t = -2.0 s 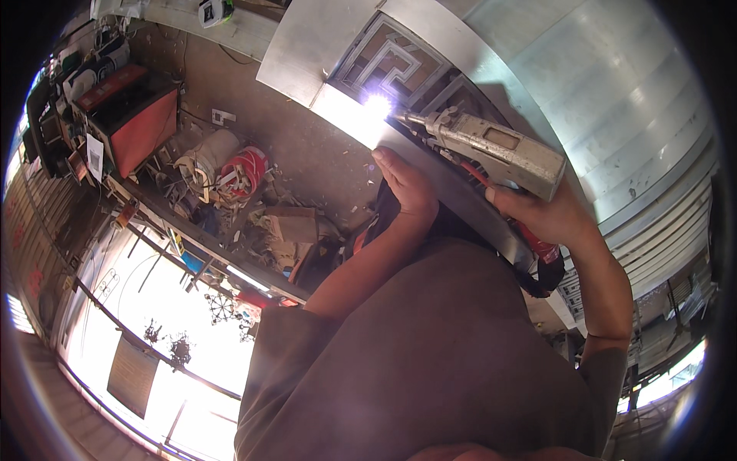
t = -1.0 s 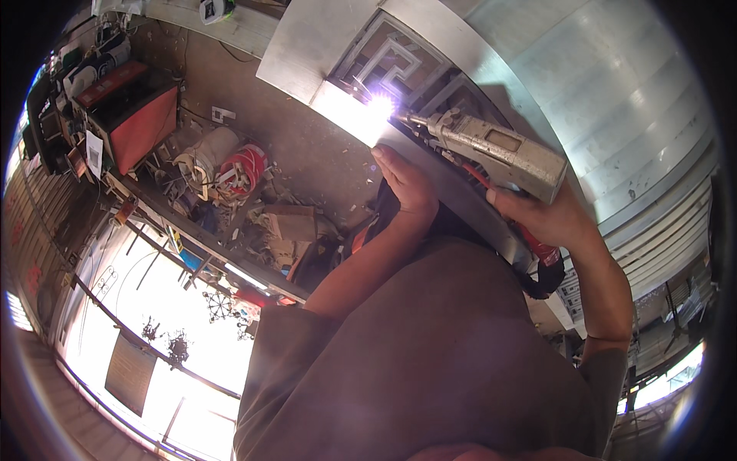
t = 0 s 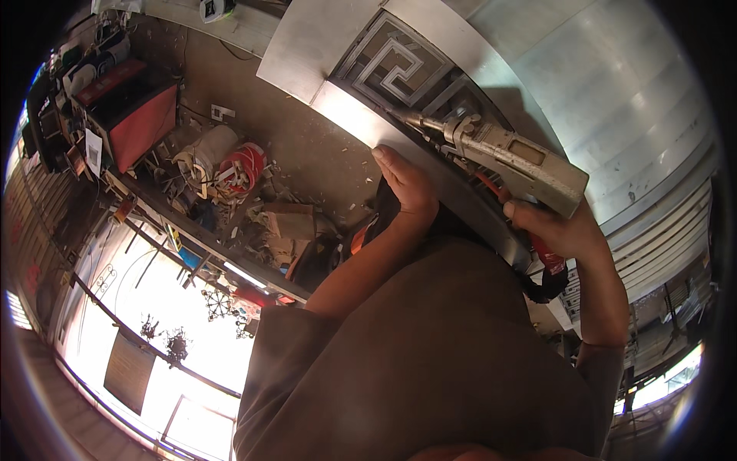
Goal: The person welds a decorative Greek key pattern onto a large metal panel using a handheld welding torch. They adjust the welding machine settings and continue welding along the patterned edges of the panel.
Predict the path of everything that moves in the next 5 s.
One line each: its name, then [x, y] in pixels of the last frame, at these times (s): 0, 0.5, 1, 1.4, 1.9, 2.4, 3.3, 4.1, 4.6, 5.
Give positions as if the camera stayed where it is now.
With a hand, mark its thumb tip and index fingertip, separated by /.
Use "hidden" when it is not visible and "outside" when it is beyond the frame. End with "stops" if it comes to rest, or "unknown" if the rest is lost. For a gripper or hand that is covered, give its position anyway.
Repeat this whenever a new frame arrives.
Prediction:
handheld laser welding torch: [521, 164] [512, 158] [503, 160] [499, 164] [500, 165] [502, 167] [541, 189] [593, 292] [550, 214] [537, 200]
left hand: [375, 152]/[373, 140] [375, 150]/[372, 137] [376, 150]/[378, 137] [376, 149]/[376, 135] [377, 152]/[383, 134] [377, 152]/[374, 136] [374, 149]/[373, 141] [364, 143]/[360, 129] [366, 139]/[362, 123] [362, 140]/[361, 123]
right hand: [509, 213]/[501, 173] [501, 203]/[492, 159] [493, 204]/[485, 163] [487, 203]/[483, 155] [490, 206]/[487, 151] [490, 206]/[488, 153] [527, 234]/[529, 192] [565, 331]/[570, 294] [540, 258]/[545, 213] [528, 243]/[529, 200]

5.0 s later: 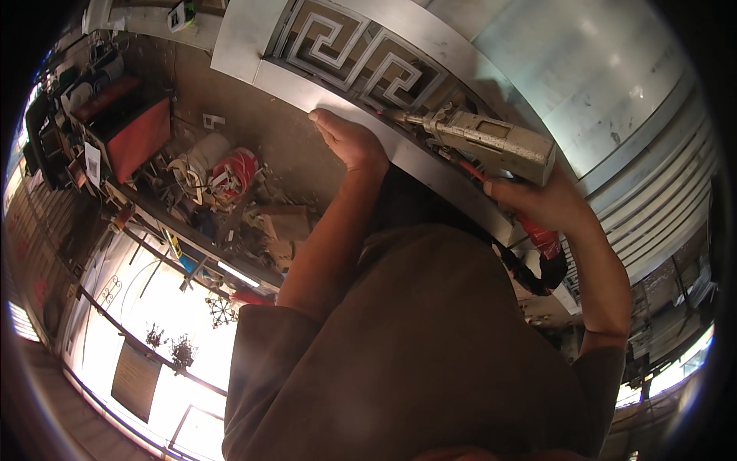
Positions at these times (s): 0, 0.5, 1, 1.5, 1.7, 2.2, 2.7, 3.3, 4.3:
handheld laser welding torch: [493, 143] [489, 143] [490, 142] [493, 146] [495, 147] [507, 143] [490, 146] [487, 145] [506, 157]
right hand: [488, 189]/[487, 147] [483, 187]/[482, 149] [485, 187]/[486, 143] [491, 191]/[487, 148] [490, 192]/[488, 148] [499, 190]/[503, 151] [484, 191]/[486, 149] [481, 192]/[483, 149] [500, 207]/[502, 165]

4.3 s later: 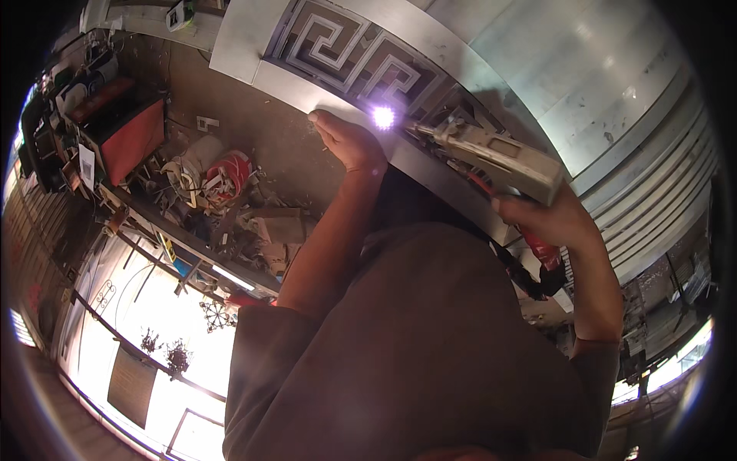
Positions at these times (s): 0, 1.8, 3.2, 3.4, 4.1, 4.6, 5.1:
handheld laser welding torch: [502, 157] [528, 194] [534, 197] [543, 197] [523, 193] stops
right hand: [497, 205]/[498, 164] [525, 234]/[525, 190] [534, 239]/[534, 201] [540, 240]/[542, 197] [522, 230]/[523, 187] stops

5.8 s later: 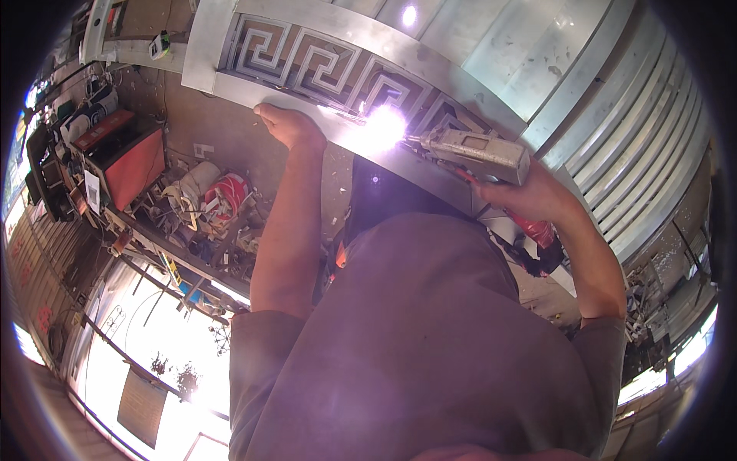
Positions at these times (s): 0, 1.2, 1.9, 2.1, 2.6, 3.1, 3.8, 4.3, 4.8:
handheld laser welding torch: [477, 153] [480, 155] [476, 155] [477, 155] [482, 159] [534, 202] [531, 198] [522, 186] [520, 187]
right hand: [480, 191]/[474, 149] [484, 195]/[479, 159] [479, 192]/[472, 156] [479, 191]/[471, 153] [487, 198]/[481, 162] [522, 242]/[525, 210] [532, 235]/[531, 202] [524, 224]/[518, 190] [521, 222]/[516, 189]

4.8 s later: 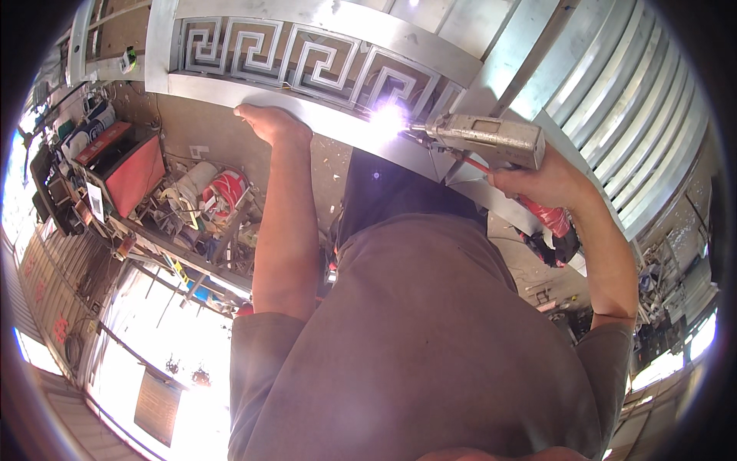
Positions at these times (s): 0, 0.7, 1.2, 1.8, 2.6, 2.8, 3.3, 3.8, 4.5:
handheld laser welding torch: [488, 138] [492, 141] [505, 148] [494, 151] [492, 140] [491, 139] [486, 144] [490, 146] [497, 152]
right hand: [492, 180]/[487, 143] [497, 181]/[492, 143] [509, 189]/[506, 149] [501, 193]/[491, 151] [497, 183]/[494, 145] [495, 183]/[491, 140] [494, 185]/[484, 149] [498, 186]/[488, 149] [508, 191]/[507, 155]

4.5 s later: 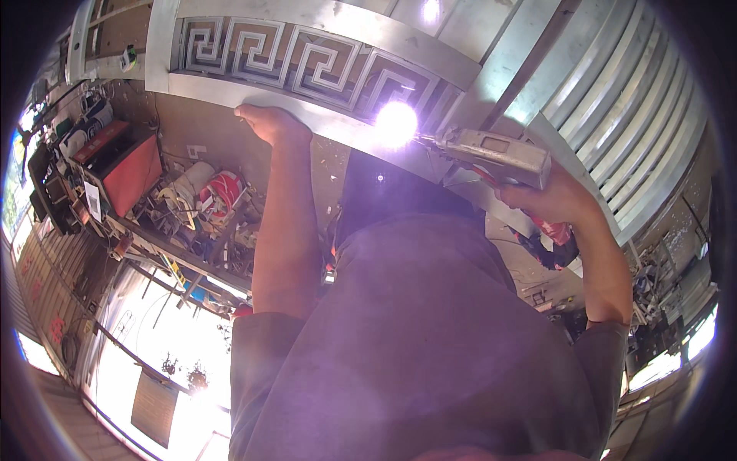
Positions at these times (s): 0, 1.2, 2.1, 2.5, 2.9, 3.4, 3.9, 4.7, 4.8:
handheld laser welding torch: [495, 154] [438, 262] [328, 318] [366, 384] [505, 382] [562, 379] [607, 349] [645, 241] [647, 228]
left hand: [237, 108]/[254, 104] [244, 92]/[250, 83] [311, 241]/[322, 218] [349, 326]/[374, 315] [390, 261]/[410, 249] [490, 300]/[506, 297] [532, 262]/[532, 243] [481, 248]/[472, 241] [479, 256]/[470, 251]
right hand: [506, 193]/[504, 157] [422, 281]/[452, 242] [321, 329]/[339, 311] [339, 373]/[370, 386] [487, 376]/[499, 368] [558, 371]/[564, 366] [596, 344]/[602, 341] [639, 243]/[636, 239] [639, 231]/[636, 227]

